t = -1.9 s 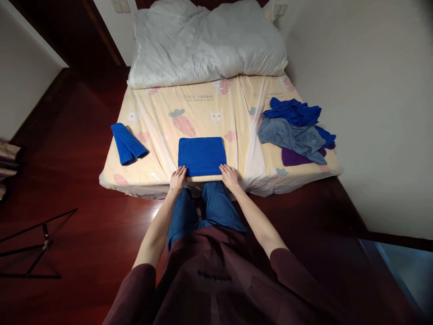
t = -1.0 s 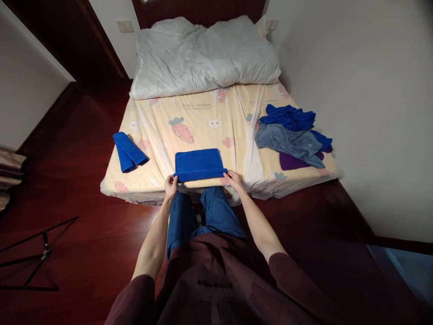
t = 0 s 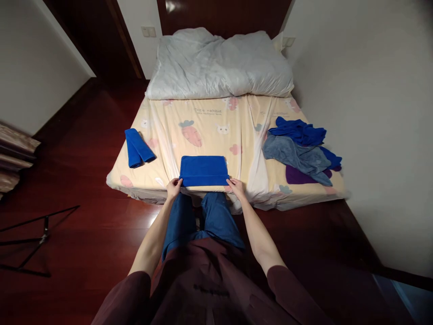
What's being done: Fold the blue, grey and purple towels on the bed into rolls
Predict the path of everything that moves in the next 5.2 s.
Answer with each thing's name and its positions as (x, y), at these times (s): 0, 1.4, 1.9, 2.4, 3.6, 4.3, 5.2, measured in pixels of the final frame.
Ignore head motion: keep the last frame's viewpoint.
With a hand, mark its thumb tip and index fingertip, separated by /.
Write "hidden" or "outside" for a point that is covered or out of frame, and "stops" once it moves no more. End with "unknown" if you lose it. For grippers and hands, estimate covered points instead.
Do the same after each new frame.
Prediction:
left hand: (182, 179)/(181, 180) (182, 183)/(188, 176) (179, 186)/(183, 179) (179, 180)/(179, 181) (180, 185)/(185, 182) (179, 188)/(184, 178) (178, 176)/(177, 176)
right hand: (226, 179)/(227, 182) (226, 183)/(220, 175) (227, 184)/(224, 178) (227, 179)/(226, 182) (226, 184)/(221, 178) (227, 186)/(222, 177) (224, 175)/(226, 172)

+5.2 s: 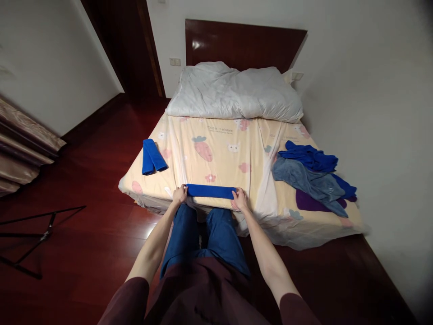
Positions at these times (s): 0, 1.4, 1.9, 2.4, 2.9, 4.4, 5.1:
blue towel: (211, 191) (211, 191) (215, 191) (217, 187) (198, 168) (154, 157) (154, 157)
left hand: (187, 187)/(186, 186) (191, 198)/(191, 187) (198, 190)/(199, 184) (198, 193)/(201, 184) (188, 188)/(188, 182) (181, 222)/(183, 215) (206, 231)/(208, 227)
right hand: (233, 191)/(234, 189) (229, 201)/(231, 191) (233, 196)/(232, 200) (228, 181)/(230, 183) (194, 158)/(198, 152) (194, 183)/(198, 175) (255, 202)/(257, 197)

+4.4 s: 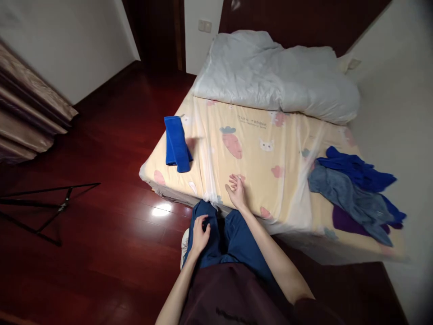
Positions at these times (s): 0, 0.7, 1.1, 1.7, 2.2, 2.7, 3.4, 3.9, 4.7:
grey towel: (348, 198) (348, 198) (348, 198) (352, 197) (356, 199) (363, 203) (278, 226) (246, 238) (215, 225)
left hand: (207, 224)/(208, 217) (235, 240)/(236, 234) (208, 240)/(204, 236) (214, 243)/(211, 240) (214, 247)/(213, 244) (229, 242)/(228, 242) (258, 237)/(257, 233) (230, 253)/(236, 244) (170, 232)/(177, 219)
right hand: (227, 185)/(232, 175) (290, 214)/(291, 208) (326, 204)/(331, 199) (333, 196)/(334, 195) (334, 191)/(334, 193) (324, 209)/(322, 201) (273, 251)/(267, 239) (263, 245)/(260, 248) (262, 240)/(256, 235)

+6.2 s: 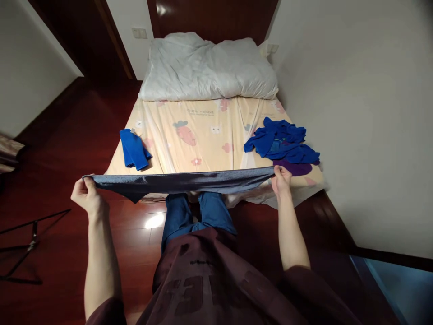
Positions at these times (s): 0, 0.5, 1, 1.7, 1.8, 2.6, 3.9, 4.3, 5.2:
grey towel: (186, 183) (206, 176) (211, 165) (202, 159) stops
left hand: (88, 177)/(94, 176) (155, 147)/(155, 151) (169, 139)/(168, 143) (161, 135)/(158, 136) (165, 136)/(159, 135) (159, 172)/(157, 171) (194, 167)/(192, 159) (171, 165)/(164, 158) (169, 166)/(165, 158)
right hand: (274, 165)/(273, 169) (258, 143)/(255, 148) unknown

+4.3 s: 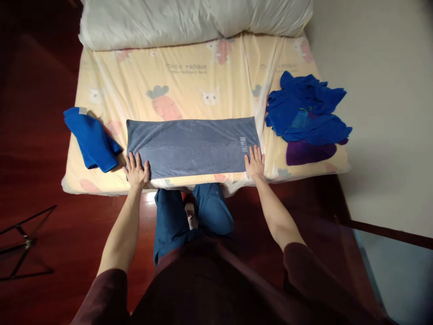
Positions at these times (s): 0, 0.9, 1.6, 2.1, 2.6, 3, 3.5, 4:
left hand: (149, 162)/(139, 153) (147, 164)/(139, 153) (147, 164)/(140, 153) (147, 164)/(140, 153) (146, 164)/(139, 154) (166, 146)/(163, 132) (169, 136)/(168, 126) (147, 126)/(142, 117)
right hand: (246, 156)/(250, 147) (241, 154)/(246, 145) (223, 132)/(227, 123) (239, 126)/(247, 119) (220, 148)/(227, 140) stops

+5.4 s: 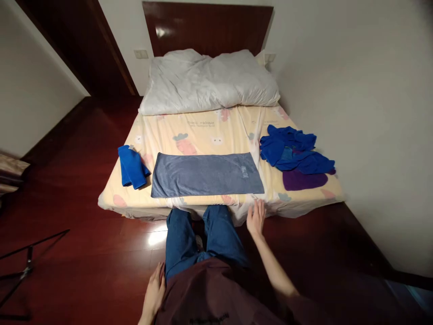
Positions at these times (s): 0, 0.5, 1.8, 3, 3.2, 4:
left hand: (162, 273)/(166, 262) (207, 244)/(211, 236) unknown
right hand: (250, 209)/(253, 201) (231, 246)/(228, 237) (210, 229)/(207, 228) (206, 215)/(204, 216) (211, 208)/(210, 206) (210, 193)/(208, 195)

